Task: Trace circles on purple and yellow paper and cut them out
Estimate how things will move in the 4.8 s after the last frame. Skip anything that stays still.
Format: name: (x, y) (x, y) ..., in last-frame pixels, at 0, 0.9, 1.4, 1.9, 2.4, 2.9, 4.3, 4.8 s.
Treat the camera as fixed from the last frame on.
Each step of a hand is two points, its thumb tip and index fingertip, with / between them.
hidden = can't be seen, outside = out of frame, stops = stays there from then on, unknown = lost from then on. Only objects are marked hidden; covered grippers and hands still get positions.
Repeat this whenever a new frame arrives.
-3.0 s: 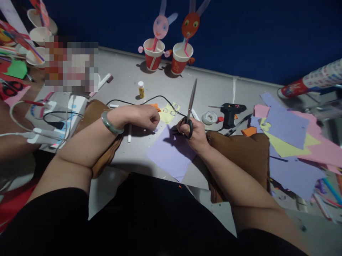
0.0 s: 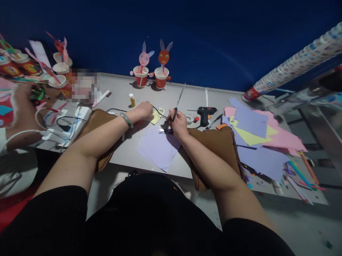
black-handled scissors: (177, 107) (178, 103) (184, 99) (186, 99) (185, 100) (182, 102) (180, 102) (162, 120)
yellow paper with traced circles: (157, 116) (162, 103) (175, 97) (175, 97) (175, 97) (170, 100) (165, 104) (157, 95)
left hand: (150, 117)/(151, 115) (160, 110)/(157, 104) (151, 115)/(152, 116) (157, 131)/(165, 134) (147, 121)/(157, 117) unknown
right hand: (169, 106)/(169, 118) (169, 103)/(168, 115) (174, 107)/(176, 112) (176, 105)/(180, 112) (175, 108)/(179, 113) (170, 111)/(174, 115) (173, 108)/(170, 115) (170, 114)/(166, 119)

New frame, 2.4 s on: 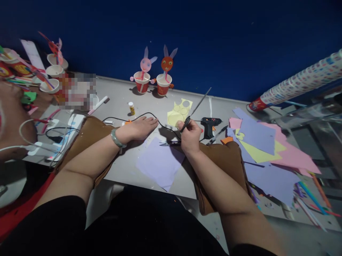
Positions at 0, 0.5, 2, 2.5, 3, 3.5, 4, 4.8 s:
black-handled scissors: (191, 116) (186, 117) (184, 117) (163, 136) (140, 156) stops
yellow paper with traced circles: (179, 113) (174, 115) (168, 120) (159, 113) (128, 141) (111, 134) (116, 135) (114, 140)
right hand: (178, 121)/(182, 126) (172, 124)/(176, 127) (176, 121)/(172, 127) (173, 128)/(167, 131) (135, 119)/(139, 111) (120, 110)/(124, 111) (135, 103)/(131, 101) (149, 108)/(141, 108)

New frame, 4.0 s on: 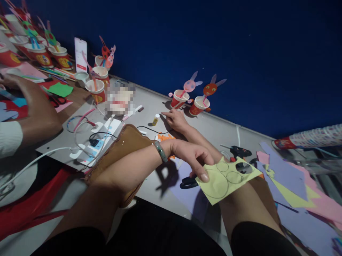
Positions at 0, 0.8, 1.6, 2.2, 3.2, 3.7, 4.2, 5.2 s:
yellow paper with traced circles: (226, 178) (227, 185) (228, 187) (226, 186) (225, 188) stops
left hand: (199, 189)/(202, 179) (201, 197)/(204, 185) (206, 195)/(204, 187) (204, 194)/(204, 187) (203, 196)/(203, 187) (209, 196)/(205, 190) stops
right hand: (167, 117)/(161, 114) (180, 125)/(171, 123) (206, 131)/(196, 126) (207, 125)/(201, 120) (195, 130)/(185, 122) (200, 138)/(189, 129) (210, 142)/(199, 131) (209, 141)/(202, 130)

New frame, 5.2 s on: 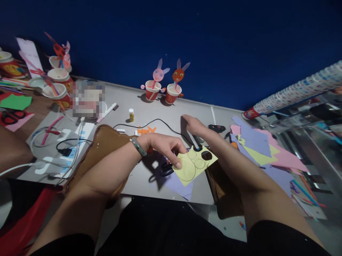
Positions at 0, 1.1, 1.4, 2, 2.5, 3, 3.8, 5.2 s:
right hand: (189, 125)/(181, 116) (181, 119)/(179, 118) (182, 118)/(179, 119) (225, 141)/(233, 146) (251, 171)/(245, 161) (185, 118)/(178, 116) (183, 118)/(182, 119) (276, 219)/(260, 209)

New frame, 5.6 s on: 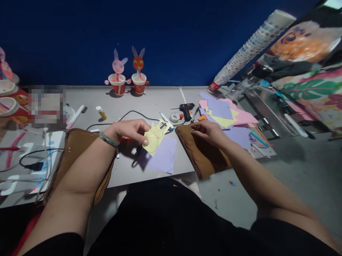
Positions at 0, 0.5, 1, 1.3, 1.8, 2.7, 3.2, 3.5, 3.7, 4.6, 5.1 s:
black-handled scissors: (141, 151) (141, 151) (141, 151) (141, 151) (141, 151) (141, 151) (141, 151) (141, 151) (141, 151) (141, 151) (147, 141)
yellow paper with traced circles: (156, 136) (159, 140) (160, 140) (159, 141) (160, 140) (159, 140) (159, 141) (158, 138) (158, 138) (156, 133) (156, 121)
left hand: (149, 147)/(149, 147) (150, 149)/(152, 149) (149, 149)/(150, 148) (150, 148)/(152, 148) (150, 148)/(151, 148) (149, 149)/(152, 148) (149, 150)/(152, 148) (149, 148)/(151, 147) (150, 148)/(149, 146) (150, 144)/(148, 143) (154, 135)/(151, 132)
right hand: (194, 132)/(193, 129) (177, 116)/(178, 117) (156, 104)/(156, 105) (156, 103)/(155, 104) (154, 103)/(153, 105) (155, 104)/(154, 104) (155, 103)/(153, 105) (168, 111)/(173, 111) (183, 125)/(187, 125) (244, 166)/(244, 165) (193, 130)/(193, 130)

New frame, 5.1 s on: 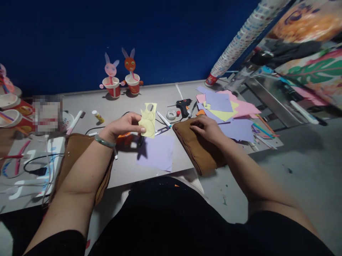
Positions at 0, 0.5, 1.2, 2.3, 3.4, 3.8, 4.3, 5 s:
black-handled scissors: (141, 141) (145, 123) (146, 119) (150, 114) stops
yellow paper with traced circles: (148, 120) (143, 103) (140, 101) (126, 92) (133, 98) stops
left hand: (147, 134)/(145, 132) (147, 112)/(146, 112) (145, 108)/(142, 111) (136, 98)/(135, 101) (144, 103)/(143, 109) stops
right hand: (190, 126)/(190, 126) (168, 146)/(168, 144) (142, 117)/(145, 120) (143, 123)/(148, 122) (146, 120)/(145, 121) (147, 121)/(144, 120) (146, 120)/(144, 120) (147, 119)/(150, 123)

